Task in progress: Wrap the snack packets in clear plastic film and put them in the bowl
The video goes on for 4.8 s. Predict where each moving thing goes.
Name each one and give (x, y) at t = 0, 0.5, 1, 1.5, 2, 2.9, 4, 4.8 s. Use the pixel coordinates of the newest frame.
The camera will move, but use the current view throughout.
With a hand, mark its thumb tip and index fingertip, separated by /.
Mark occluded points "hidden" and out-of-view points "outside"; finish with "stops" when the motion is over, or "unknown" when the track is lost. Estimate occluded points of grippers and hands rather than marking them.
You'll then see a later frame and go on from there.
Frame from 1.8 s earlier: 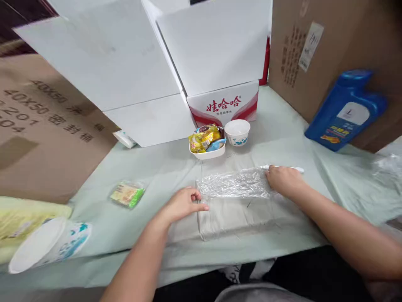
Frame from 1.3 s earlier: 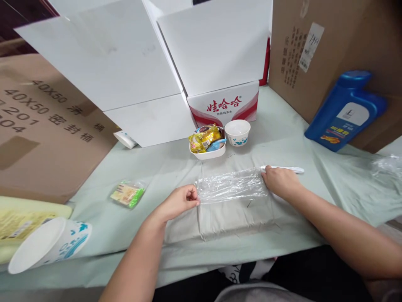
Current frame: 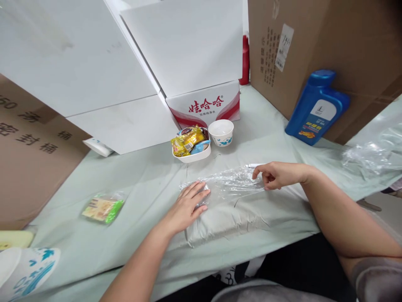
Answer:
clear plastic film sheet: (227, 183) (218, 190) (213, 189) (211, 186) (212, 186) (211, 184) (211, 185) (214, 188)
left hand: (205, 206)/(210, 192) (203, 206)/(210, 194) (177, 202)/(171, 210) (181, 205)/(171, 207) (185, 206)/(185, 193) (172, 191)/(174, 187) (176, 197)/(178, 197) (181, 188)/(177, 190)
right hand: (268, 188)/(255, 181) (235, 190)/(229, 184) (240, 188)/(236, 172) (240, 189)/(236, 172) (240, 189)/(236, 172) (239, 190)/(235, 170) (249, 189)/(246, 191) (248, 176)/(247, 179)

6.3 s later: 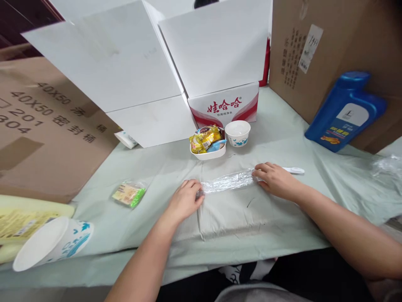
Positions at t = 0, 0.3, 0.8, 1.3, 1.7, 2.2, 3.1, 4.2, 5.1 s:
clear plastic film sheet: (227, 182) (227, 182) (234, 189) (247, 192) (246, 188) (237, 186) (236, 215) (236, 125) hidden
clear plastic film wrapper: (131, 192) (131, 192) (131, 192) (131, 192) (131, 192) (131, 192) (131, 192) (131, 192) (174, 173)
green cracker packet: (128, 195) (128, 195) (128, 195) (128, 195) (128, 195) (128, 195) (128, 195) (128, 195) (170, 174)
white utility knife: (289, 170) (289, 170) (289, 170) (289, 170) (289, 170) (289, 170) (289, 170) (289, 170) (265, 171)
left hand: (200, 196)/(202, 192) (195, 185)/(194, 185) (216, 193)/(219, 185) (239, 228)/(249, 208) (239, 222)/(249, 207) (230, 200)/(229, 195) (237, 212)/(240, 212) (178, 173)/(180, 170) (185, 182)/(178, 172)
right hand: (260, 180)/(254, 177) (260, 176)/(255, 179) (257, 198)/(247, 185) (256, 187)/(239, 181) (253, 167)/(247, 155) (240, 202)/(235, 185) (234, 205)/(237, 206) (240, 117)/(238, 114) (277, 172)/(276, 173)

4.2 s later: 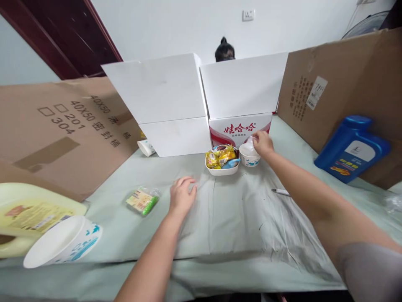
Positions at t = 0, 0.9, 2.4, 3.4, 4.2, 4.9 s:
clear plastic film wrapper: (144, 198) (188, 185) (245, 202) (249, 197) (254, 226) (254, 226)
green cracker packet: (142, 201) (185, 185) (248, 207) (249, 199) (243, 211) (220, 142)
white utility knife: (281, 192) (280, 192) (290, 195) stops
left hand: (193, 185)/(195, 183) (197, 195)/(192, 184) (217, 195)/(217, 195) (215, 209)/(221, 213) (235, 223)/(240, 205) (220, 145)/(215, 139)
right hand: (254, 140)/(252, 137) (289, 196)/(287, 197) (268, 193)/(264, 194) (265, 211)/(264, 212) (250, 228)/(245, 193) (249, 227)/(243, 204)

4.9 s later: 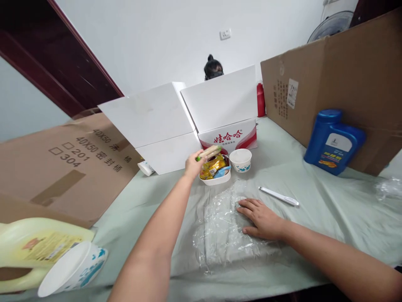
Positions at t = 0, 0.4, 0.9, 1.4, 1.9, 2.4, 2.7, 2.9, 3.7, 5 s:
clear plastic film wrapper: (225, 228) (225, 228) (225, 228) (238, 233) (235, 235) (231, 223) (232, 217) (232, 215) (226, 226) (218, 220)
left hand: (208, 156)/(204, 151) (210, 161)/(209, 155) (208, 167)/(207, 160) (217, 207)/(219, 204) (219, 217)/(223, 207) (230, 298)/(230, 271) (224, 259)/(228, 245) (219, 249)/(221, 253) (210, 238)/(209, 234) (198, 201)/(199, 200)
right hand: (243, 233)/(236, 210) (242, 232)/(236, 210) (243, 235)/(236, 211) (251, 222)/(248, 209) (250, 233)/(246, 198) (279, 295)/(259, 260) (268, 255)/(250, 224) (268, 244)/(265, 237) (262, 217)/(264, 219) (252, 203)/(252, 199)

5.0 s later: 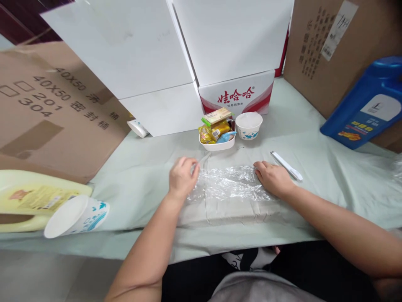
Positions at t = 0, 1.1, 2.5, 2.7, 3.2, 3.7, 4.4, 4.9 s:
clear plastic film wrapper: (227, 184) (227, 176) (237, 179) (238, 178) (237, 180) (237, 179) (238, 177) (260, 202)
left hand: (198, 165)/(199, 164) (196, 174)/(189, 183) (209, 201)/(210, 193) (206, 193)/(208, 196) (206, 180)/(205, 179) (202, 173)/(200, 169) (217, 186)/(220, 178) (248, 226)/(263, 226)
right hand: (257, 170)/(256, 168) (250, 190)/(246, 168) (264, 202)/(259, 185) (274, 201)/(270, 197) (274, 177)/(273, 178) (268, 168)/(271, 164) (269, 182)/(267, 183) (278, 202)/(272, 205)

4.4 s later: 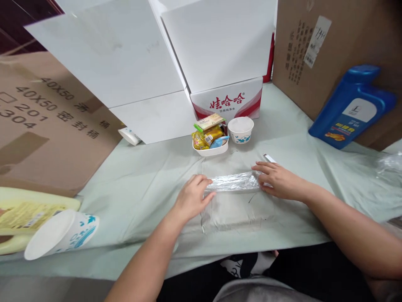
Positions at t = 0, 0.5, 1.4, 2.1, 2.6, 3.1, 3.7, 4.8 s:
clear plastic film wrapper: (232, 182) (254, 206) (248, 205) (242, 197) (243, 194) (240, 196) (240, 193) (239, 188)
left hand: (212, 192)/(214, 184) (244, 231)/(259, 230) (232, 202)/(236, 196) (233, 203)/(235, 191) (229, 206)/(241, 191) (230, 205)/(240, 195) (233, 209)/(237, 212) (230, 196)/(231, 178)
right hand: (263, 185)/(261, 186) (271, 205)/(266, 208) (237, 186)/(241, 181) (244, 189)/(243, 186) (243, 188)/(242, 184) (243, 188)/(242, 184) (243, 184)/(240, 180) (244, 184)/(240, 174)

